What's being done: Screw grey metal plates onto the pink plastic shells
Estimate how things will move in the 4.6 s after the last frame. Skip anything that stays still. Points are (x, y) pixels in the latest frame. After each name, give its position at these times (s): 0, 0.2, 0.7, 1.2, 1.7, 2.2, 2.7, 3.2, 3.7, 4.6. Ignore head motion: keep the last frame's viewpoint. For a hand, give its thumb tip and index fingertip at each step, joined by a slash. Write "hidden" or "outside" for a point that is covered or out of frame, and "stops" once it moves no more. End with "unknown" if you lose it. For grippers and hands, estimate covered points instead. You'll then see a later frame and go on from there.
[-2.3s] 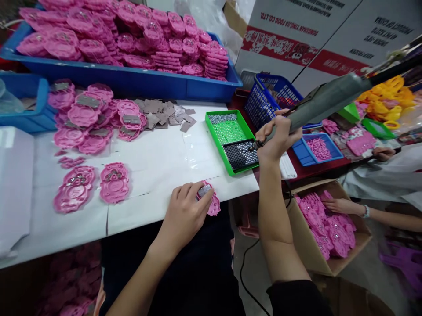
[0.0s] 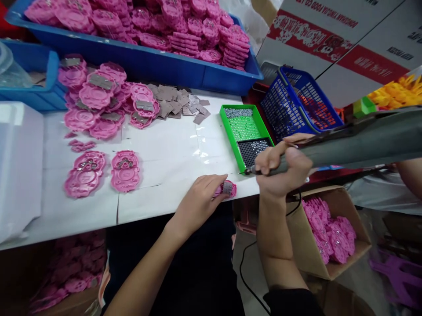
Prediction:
grey electric screwdriver: (356, 145) (319, 145) (304, 136) (295, 139) (341, 144) (323, 170) (312, 167) (322, 164) (367, 157) (363, 144)
left hand: (227, 192)/(230, 177) (227, 193)/(229, 177) (227, 192)/(230, 177) (226, 191)/(227, 173) (227, 192)/(228, 176) (227, 197)/(230, 188) (227, 195)/(229, 190) (227, 194)/(229, 191) (222, 189)/(226, 182) (215, 200)/(220, 190)
right hand: (294, 140)/(291, 140) (262, 153)/(260, 151) (246, 150)/(251, 149) (242, 153)/(245, 148) (295, 144)/(287, 140) (255, 176)/(256, 170) (255, 172)/(256, 167) (267, 168)/(265, 160) (313, 156)/(309, 151) (303, 144)/(301, 140)

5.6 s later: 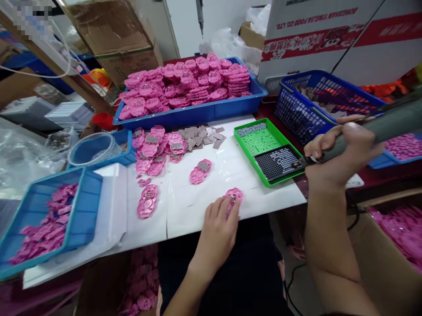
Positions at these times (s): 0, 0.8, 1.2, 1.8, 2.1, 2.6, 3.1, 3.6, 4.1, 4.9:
grey electric screwdriver: (389, 123) (360, 100) (362, 105) (350, 109) (336, 109) outside (381, 162) (361, 164) (374, 162) (338, 162)
pink plastic shell: (232, 199) (254, 202) (254, 202) (254, 202) (254, 202) (254, 202) (254, 202) (254, 202) (256, 199) (259, 203)
grey metal plate: hidden hidden hidden (223, 159) (231, 169) (228, 170) (227, 191) (223, 221) (257, 197) (260, 198)
left hand: (232, 215)/(240, 199) (210, 152)/(210, 152) (207, 156)/(206, 156) (226, 167)/(227, 162) (232, 172)/(232, 171) (231, 177)/(234, 168) (232, 209)/(235, 194) (221, 230)/(230, 225) (260, 203)/(265, 197) (263, 204)/(265, 198)
right hand: (343, 123)/(341, 124) (308, 118)/(305, 123) (308, 121)/(306, 126) (301, 125)/(300, 128) (294, 125)/(295, 130) (332, 133)/(331, 133) (343, 166)/(341, 155) (332, 164)/(327, 158) (345, 166)/(340, 159) (296, 175)/(298, 169)

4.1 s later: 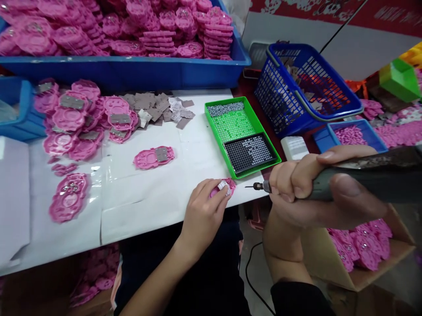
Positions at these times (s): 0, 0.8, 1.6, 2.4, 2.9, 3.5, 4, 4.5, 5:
grey electric screwdriver: (382, 178) (324, 166) (315, 165) (307, 165) (307, 165) (330, 147) (369, 94) (353, 89) (375, 134)
right hand: (335, 176)/(331, 165) (268, 175)/(272, 167) (269, 176)/(271, 167) (261, 177)/(263, 167) (258, 177)/(258, 167) (254, 175)/(254, 163) (308, 102)/(305, 107) (287, 105)/(288, 110) (301, 138)/(303, 134)

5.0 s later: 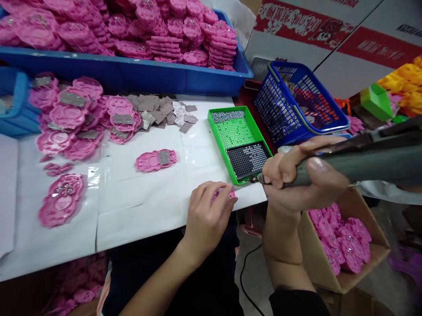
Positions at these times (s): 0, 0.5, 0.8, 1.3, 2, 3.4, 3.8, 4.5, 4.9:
grey electric screwdriver: (369, 158) (357, 186) (357, 193) (330, 168) (315, 162) (337, 101) (347, 157) (300, 163) (295, 164)
pink plastic shell: (223, 194) (221, 195) (224, 192) (221, 195) (220, 194) (210, 188) stops
grey metal plate: hidden hidden hidden (224, 195) (225, 195) hidden (214, 196) stops
left hand: (231, 197)/(232, 186) (233, 195)/(234, 197) (233, 196)/(232, 198) (228, 200)/(224, 192) (226, 199)/(225, 193) (214, 200)/(222, 191) (214, 200)/(217, 190) (217, 198)/(219, 197) (216, 197)/(219, 197)
right hand: (307, 154)/(308, 151) (285, 187)/(289, 173) (290, 195)/(293, 182) (261, 173)/(262, 166) (249, 171)/(252, 165) (284, 114)/(284, 114) (300, 138)/(297, 137) (239, 168)/(244, 163) (237, 172)/(241, 166)

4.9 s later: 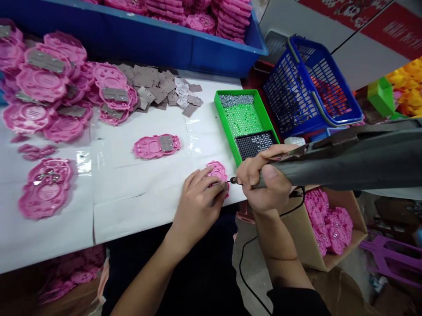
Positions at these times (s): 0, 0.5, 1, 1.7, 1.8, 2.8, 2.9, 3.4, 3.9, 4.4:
grey electric screwdriver: (346, 161) (346, 155) (418, 141) (386, 84) (381, 85) (381, 85) (382, 85) outside (360, 150) (330, 146)
pink plastic shell: (218, 178) (218, 179) (217, 180) (224, 181) (224, 180) (225, 178) (225, 178) (228, 185) stops
left hand: (225, 189)/(228, 188) (224, 188)/(227, 188) (223, 191)/(229, 184) (225, 193)/(228, 182) (228, 190)/(221, 176) (218, 187)/(222, 175) (218, 187)/(222, 174) (219, 190)/(225, 177) (219, 189)/(221, 175) (219, 188)/(221, 174)
right hand: (264, 166)/(267, 159) (254, 170)/(257, 158) (351, 127)/(350, 120) (324, 94)/(307, 100) (314, 95)/(307, 100) (317, 94)/(308, 101) (316, 96)/(307, 101) (345, 125)/(340, 122) (263, 160)/(264, 150) (251, 155)/(253, 146)

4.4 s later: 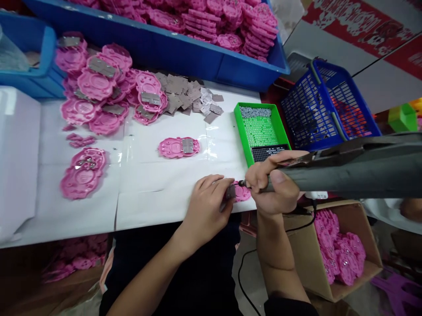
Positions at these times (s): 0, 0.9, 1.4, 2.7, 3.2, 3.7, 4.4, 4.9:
grey electric screwdriver: (353, 171) (378, 177) (379, 212) outside (392, 214) (361, 226) outside outside
pink plastic shell: (237, 192) (238, 194) (240, 197) (212, 212) (169, 198) (174, 157) stops
pink plastic shell: (83, 173) (83, 173) (83, 173) (83, 173) (83, 173) (88, 168) (216, 178) (216, 178)
grey metal plate: (230, 191) (230, 192) (231, 196) hidden hidden (168, 156) stops
left hand: (230, 196)/(234, 182) (231, 195)/(236, 185) (236, 200)/(237, 192) (200, 205)/(209, 193) (161, 196)/(183, 182) (112, 185)/(108, 165) (208, 132)/(215, 132) (213, 136)/(220, 132)
right hand: (273, 169)/(276, 161) (309, 169)/(310, 159) (289, 197)/(291, 191) (383, 181)/(416, 186) unknown

